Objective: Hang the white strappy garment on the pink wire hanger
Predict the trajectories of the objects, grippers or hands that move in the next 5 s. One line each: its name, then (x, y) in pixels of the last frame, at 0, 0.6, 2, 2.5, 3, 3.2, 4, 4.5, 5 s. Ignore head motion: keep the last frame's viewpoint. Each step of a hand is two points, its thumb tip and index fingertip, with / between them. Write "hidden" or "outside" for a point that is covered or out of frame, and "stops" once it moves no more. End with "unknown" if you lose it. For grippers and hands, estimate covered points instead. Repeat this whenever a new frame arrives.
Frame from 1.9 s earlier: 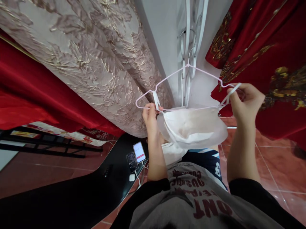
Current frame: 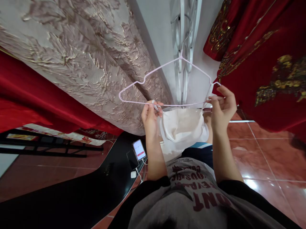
pink wire hanger: (176, 84) (177, 85) (184, 83) (185, 83) (184, 83) (183, 82) (189, 82) (185, 83) (182, 83)
white strappy garment: (182, 128) (182, 128) (174, 127) (179, 128) (184, 128) (191, 125) (181, 127) (175, 129) (180, 128)
left hand: (155, 102)/(157, 106) (154, 101)/(156, 106) (143, 91)/(143, 87) (144, 83)/(145, 90) (148, 101)/(150, 103) (147, 100)/(148, 103) (162, 108)/(165, 109) (144, 103)/(144, 101) (153, 102)/(154, 105)
right hand: (212, 98)/(217, 86) (215, 83)/(214, 78) (191, 105)/(192, 106) (194, 105)/(195, 106) (217, 99)/(227, 85) (221, 92)/(231, 80) (187, 110)/(183, 102) (185, 113)/(181, 105) (210, 96)/(208, 93)

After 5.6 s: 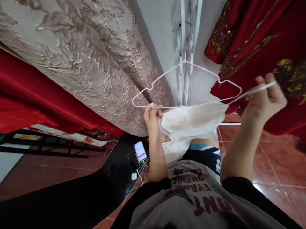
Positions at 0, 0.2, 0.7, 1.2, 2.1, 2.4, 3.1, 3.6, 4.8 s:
pink wire hanger: (186, 86) (192, 86) (187, 85) (188, 85) (187, 86) (186, 87) (191, 84) (187, 86) (186, 86)
white strappy garment: (190, 125) (194, 130) (176, 130) (183, 130) (190, 128) (186, 129) (183, 128) (176, 130) (192, 129)
left hand: (156, 103)/(156, 108) (161, 105)/(161, 108) (135, 111)/(134, 109) (152, 86)/(154, 96) (155, 103)/(156, 107) (153, 101)/(154, 107) (163, 109)/(166, 109) (140, 103)/(139, 100) (152, 101)/(155, 108)
right hand: (256, 84)/(261, 76) (232, 97)/(231, 92) (195, 108)/(194, 106) (196, 110)/(196, 108) (227, 86)/(231, 89) (219, 87)/(228, 90) (191, 109)/(184, 106) (191, 111)/(184, 107) (232, 100)/(233, 97)

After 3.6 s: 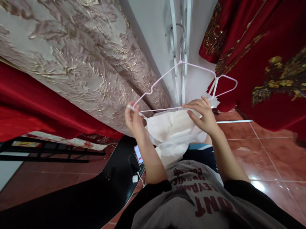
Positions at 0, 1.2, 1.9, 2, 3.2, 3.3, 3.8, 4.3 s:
white strappy garment: (174, 131) (189, 129) (172, 134) (173, 133) (186, 126) (185, 126) (181, 131) (181, 130)
left hand: (137, 106)/(136, 102) (148, 104)/(152, 110) (140, 102)/(143, 100) (150, 96)/(151, 95) (149, 103)/(145, 106) (149, 103)/(145, 105) (153, 105)/(145, 105) (162, 112)/(160, 109)
right hand: (188, 112)/(180, 108) (227, 99)/(228, 96) (185, 112)/(187, 115) (183, 113)/(185, 116) (216, 86)/(216, 82) (214, 86)/(214, 84) (202, 91)/(207, 80) (182, 110)/(178, 105)

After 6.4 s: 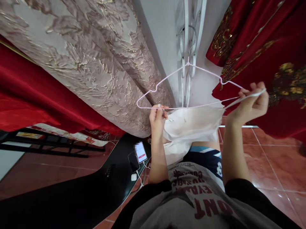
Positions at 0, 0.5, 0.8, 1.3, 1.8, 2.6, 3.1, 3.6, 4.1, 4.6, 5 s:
white strappy garment: (190, 128) (182, 132) (176, 132) (180, 132) (181, 132) (185, 131) (186, 130) (185, 129) (175, 132) (181, 133) (183, 131)
left hand: (162, 106)/(163, 108) (154, 108)/(151, 109) (135, 109)/(136, 106) (149, 95)/(152, 99) (151, 97)/(140, 95) (151, 101)/(146, 104) (161, 106)/(154, 105) (169, 109)/(169, 108) (139, 100)/(134, 97) (164, 104)/(166, 107) (162, 104)/(165, 108)
right hand: (255, 90)/(255, 83) (196, 106)/(196, 111) (197, 106)/(196, 110) (196, 109)/(192, 112) (195, 110)/(190, 110) (214, 93)/(217, 85) (188, 111)/(185, 106) (188, 111)/(186, 107) (190, 112)/(186, 109) (186, 115)/(182, 109) (209, 101)/(208, 98)

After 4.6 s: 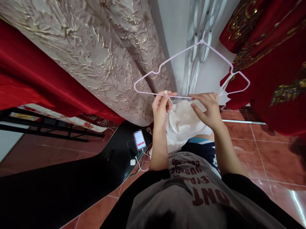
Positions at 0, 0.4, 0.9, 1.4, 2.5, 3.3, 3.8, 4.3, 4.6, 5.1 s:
pink wire hanger: (197, 73) (194, 72) (194, 73) (193, 74) (204, 74) (200, 75) (200, 73) (196, 74) (200, 75) (200, 74)
white strappy garment: (185, 123) (186, 122) (189, 121) (190, 123) (180, 122) (184, 125) (189, 124) (194, 121) (190, 122) (188, 122)
left hand: (168, 90)/(170, 95) (167, 90)/(170, 96) (165, 88)/(166, 95) (164, 89)/(166, 95) (137, 91)/(138, 95) (146, 84)/(148, 87) (162, 89)/(156, 93) (158, 86)/(151, 92) (161, 87)/(154, 93) (167, 95)/(162, 93)
right hand: (192, 105)/(187, 98) (219, 92)/(218, 87) (253, 72)/(264, 62) (232, 88)/(235, 80) (212, 97)/(209, 94) (207, 102)/(200, 101) (236, 93)/(236, 89) (236, 75)/(233, 84) (230, 79)/(237, 79) (191, 102)/(187, 96)

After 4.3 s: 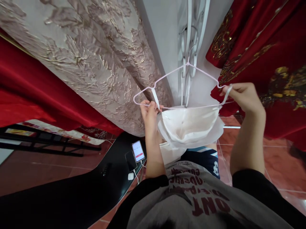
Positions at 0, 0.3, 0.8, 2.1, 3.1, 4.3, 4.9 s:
white strappy garment: (189, 128) (185, 130) (184, 130) (184, 133) (185, 133) (182, 133) (173, 132)
left hand: (155, 99)/(149, 103) (158, 100)/(151, 104) (163, 106)/(159, 105) (159, 102)/(161, 109) (158, 107)/(160, 110) (162, 108)/(164, 110) (131, 104)/(130, 100)
right hand: (221, 88)/(220, 94) (215, 91)/(221, 91) (185, 112)/(182, 106) (213, 109)/(218, 96) (216, 105)/(210, 100) (195, 113)/(193, 99) (198, 117)/(197, 100)

